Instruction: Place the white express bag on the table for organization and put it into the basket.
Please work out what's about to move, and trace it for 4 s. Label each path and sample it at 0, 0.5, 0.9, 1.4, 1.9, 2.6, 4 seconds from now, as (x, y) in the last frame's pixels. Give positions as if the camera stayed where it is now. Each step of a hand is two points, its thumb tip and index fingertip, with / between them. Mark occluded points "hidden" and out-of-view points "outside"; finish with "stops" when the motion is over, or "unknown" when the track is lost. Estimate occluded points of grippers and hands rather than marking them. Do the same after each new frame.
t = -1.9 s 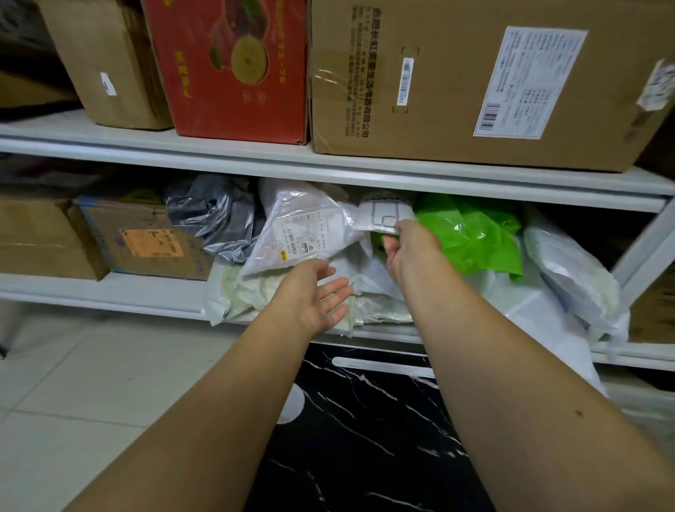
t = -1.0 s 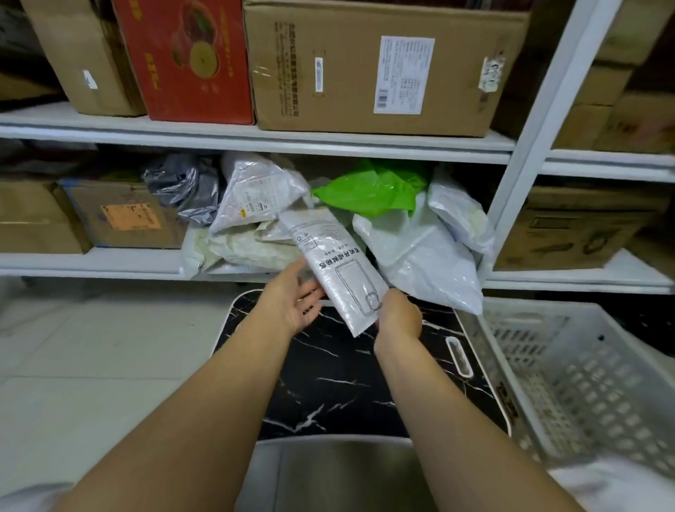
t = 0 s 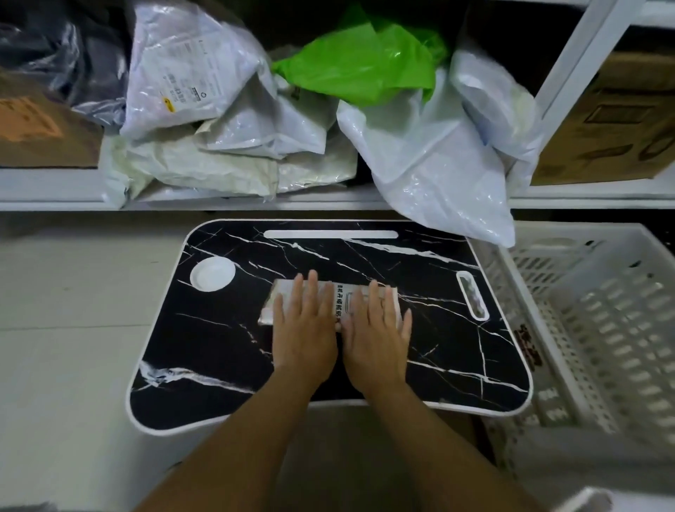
small white phone-case packet: (332, 303) (330, 312) (326, 316) (322, 317) (329, 323) (319, 326) (316, 327)
left hand: (335, 317)/(327, 274) (342, 339)/(342, 300) (320, 320)/(309, 289) (310, 316)/(300, 292) (297, 314)/(285, 285) (308, 332)/(287, 300) (294, 286)/(292, 277)
right hand: (346, 315)/(358, 288) (350, 328)/(351, 304) (332, 320)/(332, 304) (318, 313)/(320, 300) (298, 314)/(297, 286) (321, 340)/(327, 311) (345, 266)/(342, 271)

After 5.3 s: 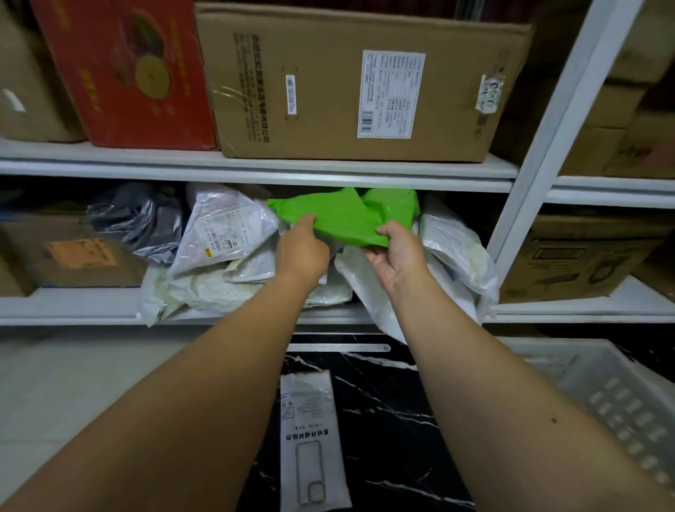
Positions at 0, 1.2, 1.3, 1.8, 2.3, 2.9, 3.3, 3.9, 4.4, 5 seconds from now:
green plastic mailer bag: (348, 214) (289, 426) (304, 426) (322, 436) (326, 434) (324, 434) (332, 444) (331, 445) (327, 440) (322, 429)
left hand: (310, 241)/(309, 210) (215, 450)/(219, 448) (234, 449)/(242, 438) (281, 459)/(268, 426) (302, 481)/(292, 467) (319, 422)/(318, 394) (329, 379)/(325, 368) (327, 383)/(315, 358) (298, 384)/(276, 364) (319, 446)/(309, 409)
right hand: (371, 236)/(377, 218) (321, 475)/(320, 445) (337, 484)/(337, 460) (336, 481)/(352, 443) (306, 506)/(313, 480) (320, 432)/(320, 403) (335, 388)/(344, 372) (332, 392)/(349, 364) (360, 385)/(373, 373) (317, 447)/(330, 416)

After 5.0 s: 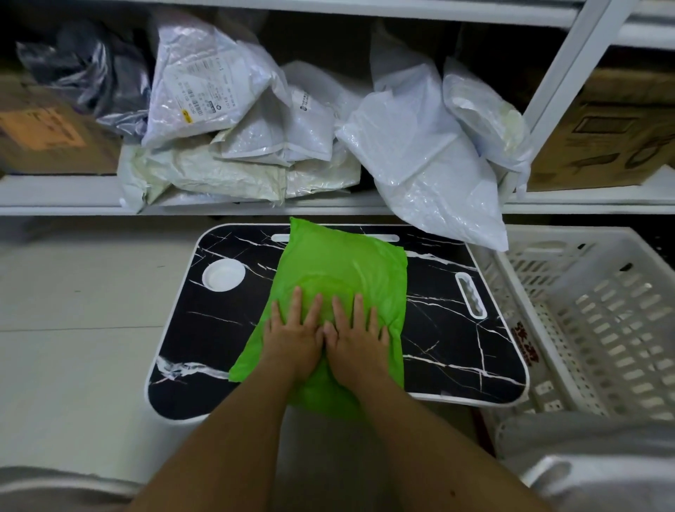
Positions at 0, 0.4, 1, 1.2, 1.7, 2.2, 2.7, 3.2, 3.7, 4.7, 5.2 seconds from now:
green plastic mailer bag: (329, 311) (329, 312) (363, 409) stops
white express bag with tape strip: (487, 118) (487, 118) (487, 118) (487, 118) (484, 109) (509, 107) (393, 213) (309, 293) (330, 307) (330, 307) (326, 313)
left hand: (328, 321)/(316, 291) (326, 304)/(308, 298) (415, 159)/(403, 154) (454, 109)/(435, 127) (452, 110)/(448, 110) (451, 118)/(458, 93) (303, 252)/(308, 217) (235, 339)/(237, 309) (301, 320)/(282, 279) (316, 303)/(309, 283) (316, 272)/(312, 264)
right hand: (326, 321)/(337, 296) (333, 319)/(341, 296) (473, 160)/(468, 168) (539, 144)/(539, 156) (518, 165)/(526, 159) (561, 185)/(599, 159) (477, 297)/(519, 245) (377, 338)/(403, 289) (338, 330)/(343, 298) (323, 307)/(323, 283) (327, 274)/(330, 270)

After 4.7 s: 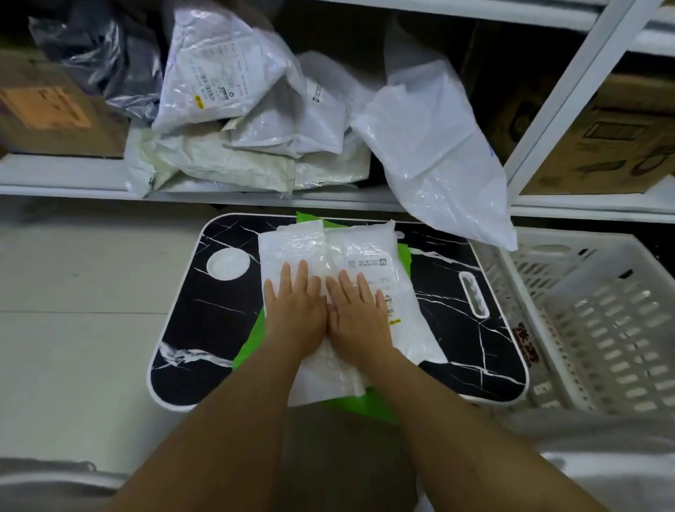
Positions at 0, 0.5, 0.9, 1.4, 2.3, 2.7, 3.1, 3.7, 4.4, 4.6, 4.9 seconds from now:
white express bag with tape strip: (335, 301) (332, 308) (333, 312) (335, 314) (334, 306) (333, 308) (346, 298) (349, 299) (416, 306) stops
left hand: (322, 295)/(314, 276) (322, 265)/(318, 257) (325, 266)/(323, 244) (328, 258)/(331, 239) (308, 284)/(299, 259) (331, 339)/(320, 301) (312, 294)/(310, 272) (316, 279)/(317, 278) (211, 150)/(202, 133) (186, 128)/(155, 89) (171, 103)/(160, 88)
right hand: (329, 300)/(329, 276) (333, 267)/(336, 263) (333, 268)/(334, 251) (333, 255)/(330, 239) (330, 286)/(331, 268) (337, 323)/(349, 296) (333, 313)/(346, 288) (352, 291)/(346, 293) (287, 118)/(287, 90) (283, 94)/(304, 57) (296, 81)/(289, 80)

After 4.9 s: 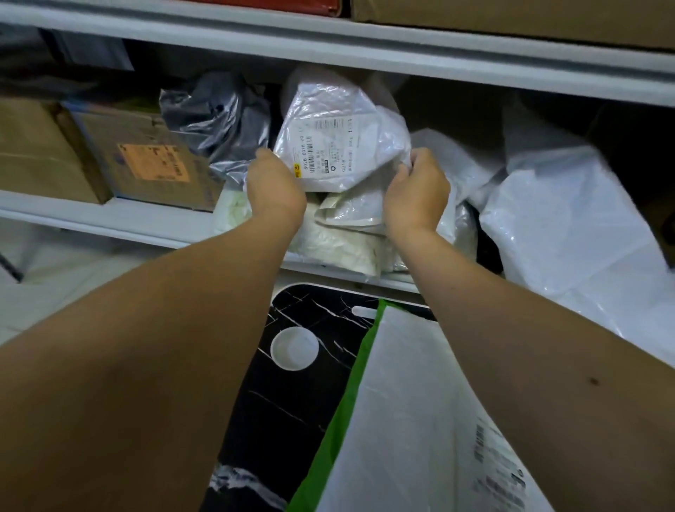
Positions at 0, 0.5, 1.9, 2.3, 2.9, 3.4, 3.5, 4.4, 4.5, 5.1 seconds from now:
white bubble mailer with pink contents: (340, 135) (325, 174) (483, 496) (433, 435) (431, 437) (415, 427) (418, 428) (413, 429) (412, 430) (407, 428)
left hand: (273, 175)/(265, 159) (231, 233)/(226, 218) (452, 498)/(419, 405) (433, 502)/(426, 433) (407, 434)/(411, 401) (410, 414)/(399, 369) (411, 405)/(398, 365) (417, 361)/(391, 327) (413, 357)/(380, 332) (375, 348)/(370, 341)
right hand: (415, 164)/(405, 161) (434, 240)/(415, 240) outside/(502, 421) outside/(432, 450) (448, 463)/(445, 462) (422, 426)/(419, 388) (420, 419)/(427, 381) (425, 360)/(429, 337) (422, 359)/(433, 338) (440, 353)/(452, 351)

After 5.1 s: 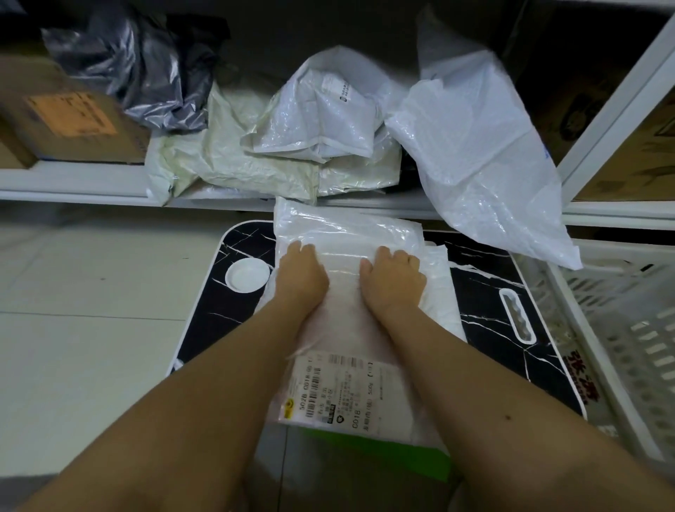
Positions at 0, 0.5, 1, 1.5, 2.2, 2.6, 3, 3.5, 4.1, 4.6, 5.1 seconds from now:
green plastic mailer bag: (395, 454) (395, 454) (395, 454) (395, 454) (436, 485) (447, 303) (431, 312) (437, 330) (374, 294) (367, 293) (500, 297)
white express bag with tape strip: (443, 296) (443, 296) (443, 296) (443, 296) (436, 271) hidden hidden hidden hidden hidden hidden
white bubble mailer with pink contents: (345, 317) (342, 329) (338, 326) (334, 330) (357, 335) (359, 348) (339, 360) (301, 358) (289, 347) (286, 355) (301, 324)
left hand: (313, 260)/(311, 256) (351, 335)/(336, 297) (325, 329)/(305, 293) (387, 375)/(332, 305) (319, 296)/(315, 312) (336, 315)/(329, 332) (320, 337)/(307, 347) (268, 336)/(271, 347) (258, 326)/(259, 333) (255, 332)/(264, 348) (260, 310)/(268, 314)
right hand: (369, 256)/(383, 255) (352, 307)/(357, 279) (354, 310)/(351, 278) (339, 304)/(342, 275) (426, 297)/(446, 326) (391, 313)/(385, 328) (370, 321)/(366, 338) (344, 306)/(339, 320) (317, 311)/(318, 327) (316, 317)/(318, 330) (343, 276)/(349, 284)

